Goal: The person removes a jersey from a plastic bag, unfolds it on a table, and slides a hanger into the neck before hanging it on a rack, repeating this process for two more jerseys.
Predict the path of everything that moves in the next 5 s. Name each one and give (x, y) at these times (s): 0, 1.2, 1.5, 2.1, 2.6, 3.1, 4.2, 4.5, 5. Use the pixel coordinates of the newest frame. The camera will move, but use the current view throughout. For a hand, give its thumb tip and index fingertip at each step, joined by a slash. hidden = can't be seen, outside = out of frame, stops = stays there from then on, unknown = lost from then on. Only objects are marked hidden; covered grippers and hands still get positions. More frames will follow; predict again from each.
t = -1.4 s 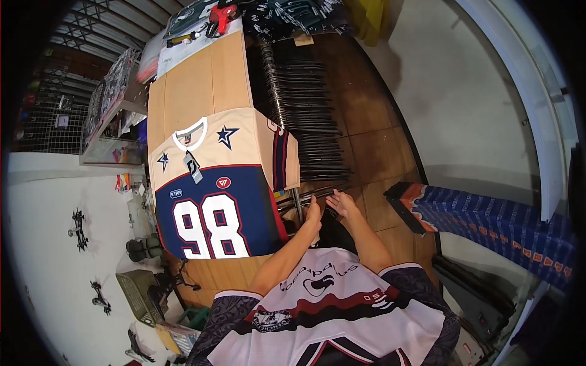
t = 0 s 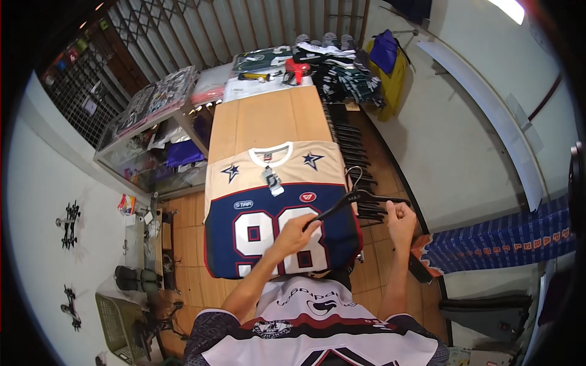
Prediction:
black M&S clothes hanger: (357, 198) (304, 142) (271, 146) (254, 154) (255, 154) (251, 153) (272, 139) (268, 142) (294, 152)
navy and cream number 98 jersey: (277, 206) (283, 209) (280, 205) (281, 207) (282, 206) (283, 205) (283, 206) (282, 208) (283, 220)
left hand: (320, 224)/(318, 222) (240, 154)/(239, 152) (240, 154)/(238, 151) (259, 159)/(255, 149) (261, 160)/(256, 150) (259, 157)/(252, 149) (261, 146)/(252, 136) (235, 162)/(232, 157) (243, 179)/(243, 167)
right hand: (388, 204)/(391, 212) (320, 154)/(324, 147) (288, 155)/(290, 149) (283, 153)/(293, 147) (298, 152)/(302, 149) (305, 153)/(309, 149) (321, 155)/(321, 144) (312, 151)/(311, 143) (352, 181)/(353, 171)

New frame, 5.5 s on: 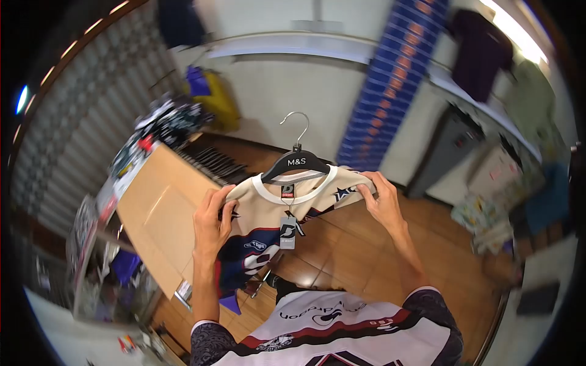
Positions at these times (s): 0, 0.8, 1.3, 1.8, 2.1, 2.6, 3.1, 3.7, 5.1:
black M&S clothes hanger: (297, 162) (508, 242) (526, 312) (529, 337) hidden hidden hidden hidden hidden
navy and cream number 98 jersey: (270, 229) (486, 260) (514, 304) (522, 330) (524, 339) hidden hidden hidden hidden
left hand: (232, 201)/(232, 189) (495, 222)/(496, 217) (533, 283)/(534, 281) (541, 312)/(541, 311) unknown
right hand: (359, 186)/(362, 174) (511, 282)/(513, 283) (516, 334)/(517, 339) unknown

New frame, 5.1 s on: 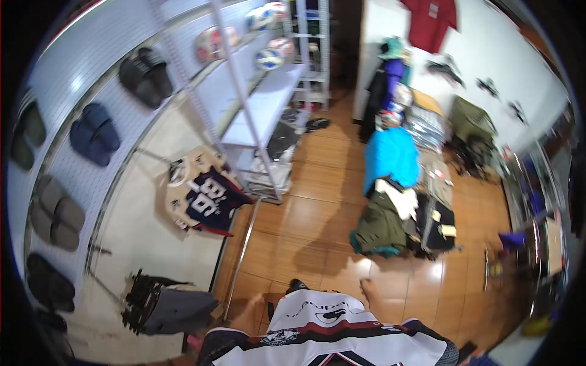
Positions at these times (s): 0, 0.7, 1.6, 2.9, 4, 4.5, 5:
left hand: (258, 289)/(258, 292) (378, 314)/(374, 316) (485, 293)/(482, 292) (506, 204)/(506, 205) (520, 180)/(519, 182) (552, 205)/(551, 206) (570, 221)/(570, 223)
right hand: (359, 278)/(360, 278) (411, 364)/(408, 364) (455, 341)/(454, 340) (508, 251)/(507, 254) (536, 213)/(536, 213) (557, 221)/(557, 223) (561, 231)/(561, 237)

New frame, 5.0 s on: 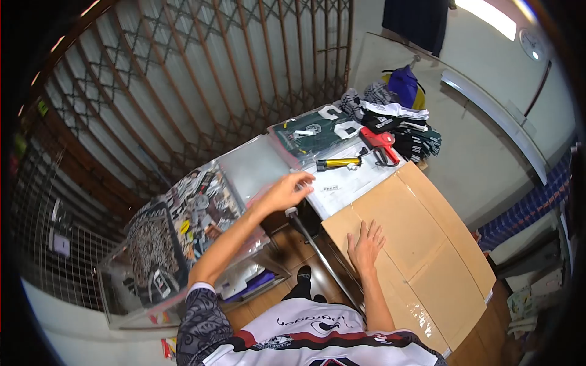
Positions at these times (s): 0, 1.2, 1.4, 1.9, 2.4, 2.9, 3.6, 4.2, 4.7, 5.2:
green jersey with white numbers: (316, 132) (316, 127) (313, 117) (403, 143) (426, 252) (428, 256) (424, 255) stops
clear plastic bag with red strip: (314, 133) (314, 128) (312, 118) (401, 145) (425, 255) (427, 258) (423, 258) stops
left hand: (311, 190)/(313, 179) (296, 104)/(296, 104) (307, 86)/(309, 87) (404, 106)/(406, 107) (410, 281)/(404, 274) (422, 301)/(427, 284) (441, 303)/(443, 299) (441, 307)/(444, 302) (436, 308)/(447, 302) (445, 301)/(444, 299)
right hand: (350, 235)/(365, 222) (358, 223)/(371, 215) (360, 225)/(371, 217) (406, 269)/(414, 260) (438, 309)/(436, 305) (439, 304)/(443, 304) (439, 300)/(447, 300) (441, 300)/(438, 301) (443, 302)/(439, 301) (448, 299)/(442, 302)

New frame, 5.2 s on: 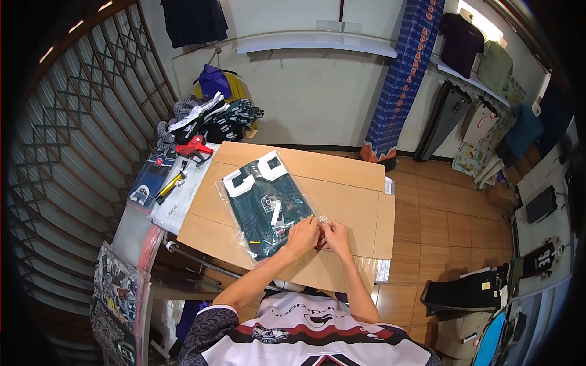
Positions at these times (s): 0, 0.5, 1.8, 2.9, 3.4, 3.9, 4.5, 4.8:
green jersey with white numbers: (268, 205) (267, 203) (270, 203) (274, 203) (276, 199) (292, 213) stops
clear plastic bag with red strip: (269, 208) (268, 206) (270, 205) (276, 206) (274, 201) (295, 214) stops
left hand: (318, 227)/(315, 226) (321, 223)/(318, 222) (301, 229)/(298, 222) (292, 254)/(288, 244) (260, 217)/(253, 210) (287, 229)/(279, 221) (240, 191)/(238, 194) (240, 191)/(239, 195)
right hand: (325, 223)/(323, 228) (326, 224)/(323, 229) (317, 232)/(321, 234) (308, 240)/(312, 243) (315, 236)/(319, 241) (341, 231)/(344, 233) (302, 235)/(317, 211) (301, 239)/(314, 210)

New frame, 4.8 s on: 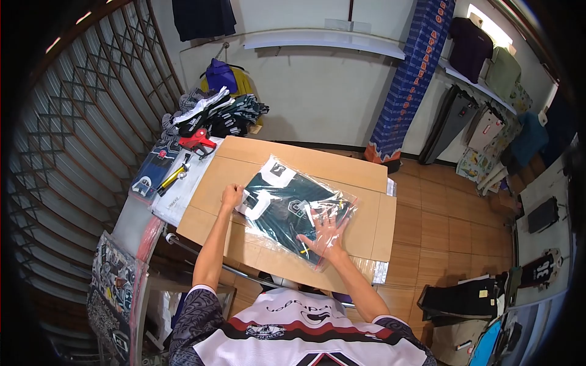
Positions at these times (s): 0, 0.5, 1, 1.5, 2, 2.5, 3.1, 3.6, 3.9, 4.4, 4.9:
green jersey with white numbers: (293, 209) (306, 221) (313, 224) (323, 213) stops
clear plastic bag with red strip: (295, 210) (292, 211) (223, 180) (120, 198) (90, 242) (101, 216) (112, 210) (118, 211) (111, 209) (119, 218) (106, 218)
left hand: (242, 186)/(240, 190) (232, 174)/(230, 178) (157, 142)/(156, 146) (94, 188)/(95, 187) (70, 239)/(71, 239) (83, 216)/(80, 214) (102, 217)/(100, 217) (107, 216)/(101, 212) (146, 246)/(145, 236) (159, 256)/(158, 251) (143, 241)/(137, 230)
right hand: (299, 237)/(315, 208) (318, 253)/(334, 225) (322, 256)/(338, 227) (234, 231)/(245, 202) (132, 225)/(132, 209) (129, 175)/(131, 178) (122, 188)/(122, 178) (132, 251)/(127, 236) (134, 223)/(133, 213) (145, 233)/(141, 219) (148, 237)/(147, 223)

